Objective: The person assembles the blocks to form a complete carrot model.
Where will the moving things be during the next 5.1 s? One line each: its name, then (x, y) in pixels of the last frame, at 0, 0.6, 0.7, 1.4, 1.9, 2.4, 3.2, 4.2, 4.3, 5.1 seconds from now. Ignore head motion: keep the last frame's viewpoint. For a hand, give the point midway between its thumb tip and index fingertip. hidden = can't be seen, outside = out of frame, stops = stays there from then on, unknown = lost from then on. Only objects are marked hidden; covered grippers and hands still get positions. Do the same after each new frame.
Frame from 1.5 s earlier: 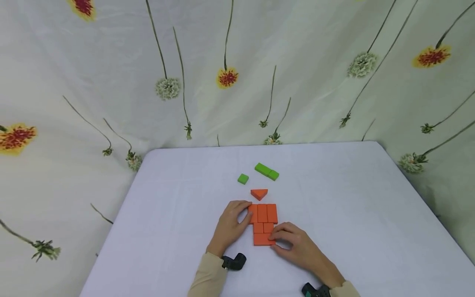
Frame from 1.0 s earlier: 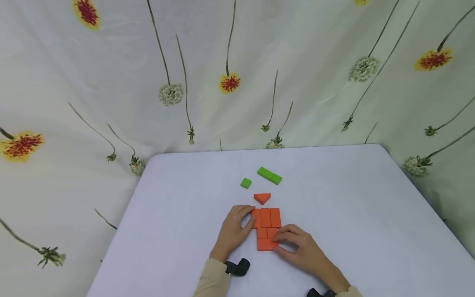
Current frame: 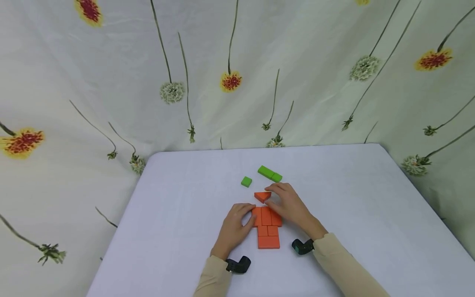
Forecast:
orange triangular block: (263, 196) (264, 195) (265, 195) (271, 227) (269, 250) stops
right hand: (256, 196) (254, 197) (255, 197) (262, 228) (261, 250) (260, 251) (261, 222) (263, 173) stops

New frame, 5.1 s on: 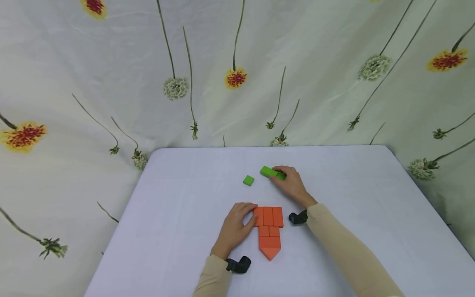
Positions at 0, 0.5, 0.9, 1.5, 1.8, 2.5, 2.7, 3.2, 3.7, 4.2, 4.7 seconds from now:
green rectangular block: (269, 172) (268, 176) (268, 189) (267, 200) stops
small green square block: (281, 177) (281, 177) (281, 177) (281, 177) (281, 177) (281, 177) (281, 177) (280, 178) (281, 178) (280, 180) (278, 189)
right hand: (262, 172) (262, 177) (262, 189) (262, 199) (262, 200) (263, 198) (264, 195) (270, 182) (273, 178) (273, 181) (272, 189)

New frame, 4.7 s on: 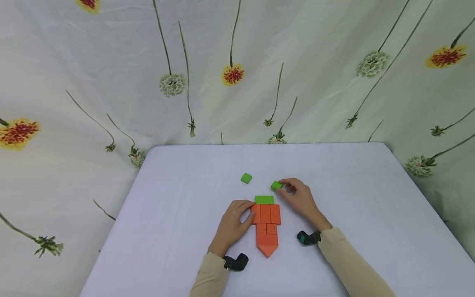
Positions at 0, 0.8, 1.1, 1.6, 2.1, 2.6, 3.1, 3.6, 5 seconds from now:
small green square block: (246, 178) (246, 178) (246, 178) (246, 178) (246, 178) (246, 178) (247, 178) (250, 182) (253, 192)
left hand: (246, 208) (246, 208) (246, 208) (246, 208) (244, 204) (240, 187) (238, 177) (241, 181) (233, 193)
right hand: (269, 187) (267, 194) (268, 194) (269, 196) (270, 204) (269, 209) (269, 209) (268, 208) (275, 206)

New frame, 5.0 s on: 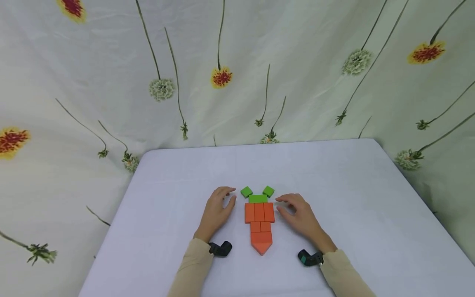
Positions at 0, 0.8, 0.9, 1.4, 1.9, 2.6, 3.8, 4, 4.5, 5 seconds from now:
left hand: (226, 194) (209, 203) (209, 202) (211, 199) unknown
right hand: (268, 205) (297, 198) (300, 197) (301, 195) (311, 199) unknown

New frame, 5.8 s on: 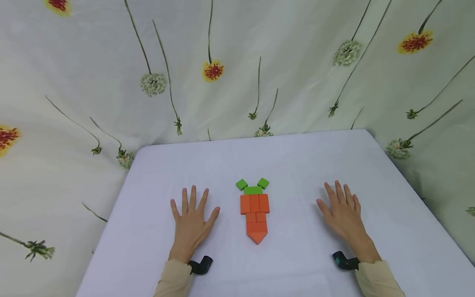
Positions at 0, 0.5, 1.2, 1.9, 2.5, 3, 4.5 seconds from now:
right hand: (313, 192) (319, 192) (324, 189) (327, 191) (326, 190) (325, 186) (346, 189)

